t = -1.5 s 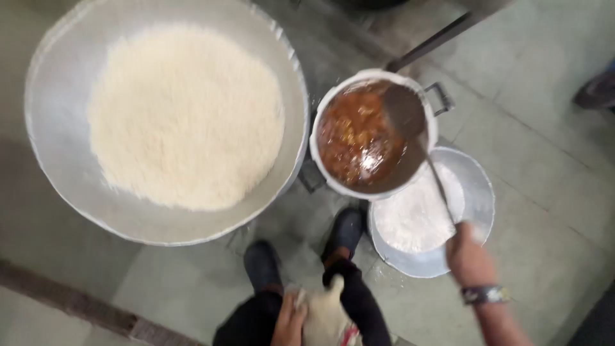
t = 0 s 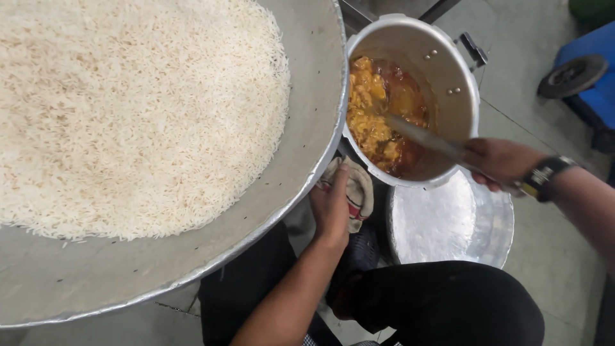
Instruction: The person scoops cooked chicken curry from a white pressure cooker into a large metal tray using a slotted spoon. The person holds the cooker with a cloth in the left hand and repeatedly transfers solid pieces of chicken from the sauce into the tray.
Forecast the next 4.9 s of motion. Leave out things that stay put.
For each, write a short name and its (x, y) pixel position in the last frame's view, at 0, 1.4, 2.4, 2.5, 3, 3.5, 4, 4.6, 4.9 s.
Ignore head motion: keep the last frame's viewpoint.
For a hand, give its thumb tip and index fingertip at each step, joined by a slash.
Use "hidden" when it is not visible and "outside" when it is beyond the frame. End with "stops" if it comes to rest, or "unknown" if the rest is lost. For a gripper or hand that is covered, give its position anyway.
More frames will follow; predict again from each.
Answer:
slotted metal spoon: (423, 137) (400, 136) (403, 141) (402, 141) (417, 155) (432, 165) (434, 160) (430, 169) (427, 168)
scoop of chicken pieces: (367, 111) (362, 91) (370, 89) (372, 88) (391, 89) (413, 94) (418, 92) (415, 99) (413, 100)
right hand: (456, 153)/(466, 170) (432, 148)/(440, 168) (438, 174)/(437, 188) (443, 185)/(434, 194) (441, 209)/(435, 220) (453, 223)/(445, 234) (454, 222)/(446, 233) (447, 228)/(439, 239) (445, 227)/(438, 238)

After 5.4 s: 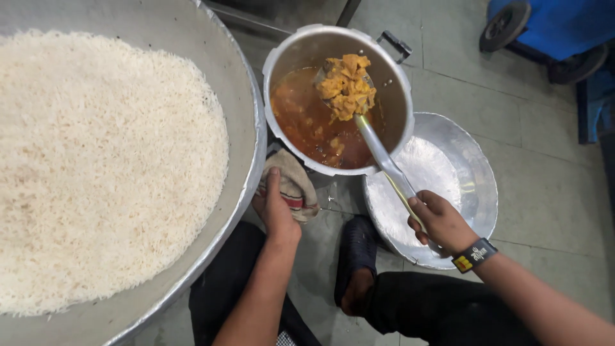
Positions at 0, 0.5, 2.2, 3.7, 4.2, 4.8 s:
slotted metal spoon: (374, 144) (452, 140) (497, 197) (425, 147) (398, 192) (409, 121)
scoop of chicken pieces: (346, 86) (431, 70) (403, 193) stops
left hand: (274, 172)/(257, 168) (273, 174)/(264, 166) (271, 172)/(271, 166) unknown
right hand: (409, 200)/(408, 211) (477, 203)/(471, 214) (527, 271)/(521, 278) (442, 239)/(436, 244) (421, 272)/(420, 281) (447, 193)/(443, 196)

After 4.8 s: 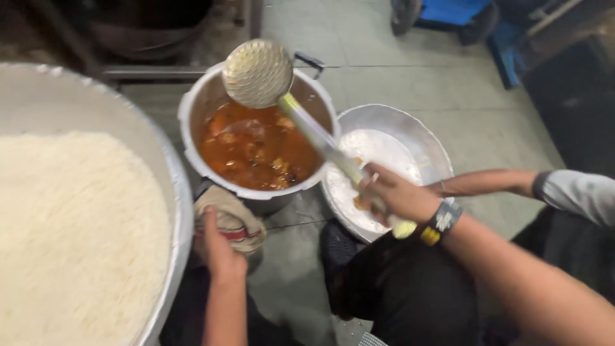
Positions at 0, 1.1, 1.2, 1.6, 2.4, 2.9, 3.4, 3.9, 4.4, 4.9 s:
slotted metal spoon: (309, 128) (307, 127) (313, 129) (318, 134) (310, 148) (318, 145) (323, 145) (330, 144) stops
beige cloth with red stripe: (232, 220) (231, 221) (233, 221) (219, 256) (187, 272) (141, 290) (110, 286) (107, 236) (191, 190) (221, 186)
pressure cooker: (259, 132) (259, 132) (259, 132) (259, 132) (259, 132) (259, 132) (259, 132) (259, 132) (259, 132) (284, 122)
large metal basin of rice: (77, 221) (77, 221) (77, 221) outside outside outside outside outside outside outside
dark metal drum: hidden hidden hidden hidden hidden hidden hidden (47, 294) (69, 250) (69, 250)
left hand: (209, 209)/(201, 208) (210, 209)/(205, 204) (209, 210)/(207, 205) (151, 276)/(170, 247) (116, 310)/(122, 275) (43, 345)/(57, 298) (29, 334)/(36, 296) (54, 272)/(57, 238) (184, 205)/(181, 190) (219, 191)/(200, 196)
right hand: (366, 183)/(365, 186) (337, 123)/(344, 124) (344, 123)/(348, 125) (361, 143)/(370, 143) (354, 168)/(359, 163) (360, 165)/(364, 164) (366, 161)/(368, 163) (383, 173)/(381, 164) (385, 171)/(384, 162) (387, 170)/(384, 160)

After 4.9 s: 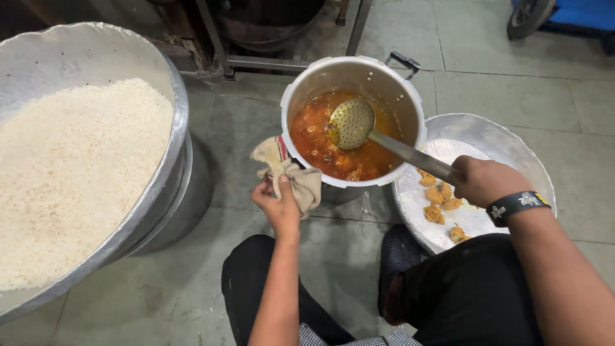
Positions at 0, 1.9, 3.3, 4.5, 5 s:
slotted metal spoon: (396, 147) (403, 128) (403, 133) (388, 157) (372, 159)
beige cloth with red stripe: (287, 174) (297, 189) (259, 190) (257, 163) (257, 159)
pressure cooker: (354, 122) (304, 127) (326, 154) (328, 149) (330, 148)
left hand: (285, 178)/(270, 180) (299, 186)/(302, 181) (253, 183)/(239, 180) (255, 161)/(223, 161) (258, 160)/(224, 159)
right hand: (457, 186)/(456, 175) (460, 196)/(459, 190) (478, 179)/(474, 172) (404, 154)/(427, 154) (395, 156)/(413, 155)

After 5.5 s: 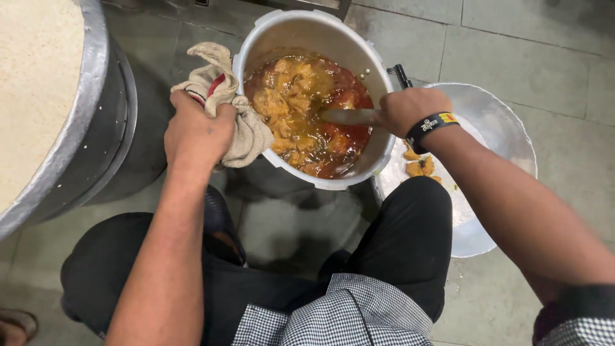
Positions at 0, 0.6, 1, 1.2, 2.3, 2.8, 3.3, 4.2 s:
slotted metal spoon: (346, 116) (333, 121) (324, 123) (325, 126) (338, 126) (343, 130) (353, 129) (369, 126)
heap of chicken pieces: (290, 101) (280, 98) (273, 98) (272, 95) (280, 97) (286, 101) (303, 97) (317, 87)
right hand: (370, 120)/(391, 119) (366, 124)/(383, 123) (365, 126)/(381, 127) (374, 131)/(391, 135) (394, 142)/(408, 148) (404, 152)/(417, 163) (413, 153)/(425, 165) (432, 154)/(443, 166)

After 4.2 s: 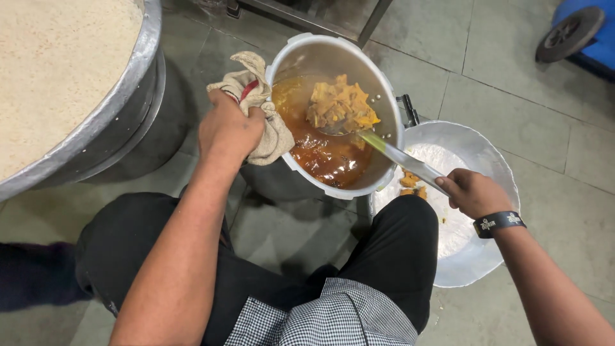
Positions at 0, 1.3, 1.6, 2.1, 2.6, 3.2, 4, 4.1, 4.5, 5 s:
slotted metal spoon: (382, 147) (452, 173) (485, 201) (461, 224) (520, 188) (387, 85) (381, 136) (384, 135) (363, 135) (341, 135)
beige cloth with red stripe: (257, 108) (257, 117) (250, 117) (248, 120) (253, 118) (260, 110) (263, 108) stops
heap of chicken pieces: (341, 105) (415, 116) (464, 145) (441, 183) (427, 197) stops
right hand: (439, 180)/(448, 193) (508, 227)/(513, 240) (529, 261)/(533, 276) (493, 269)/(500, 277) (561, 260)/(570, 270) (467, 114)/(467, 116) (403, 138)/(424, 138) (414, 137)/(433, 139) (387, 138)/(406, 138) (385, 139)/(399, 141)

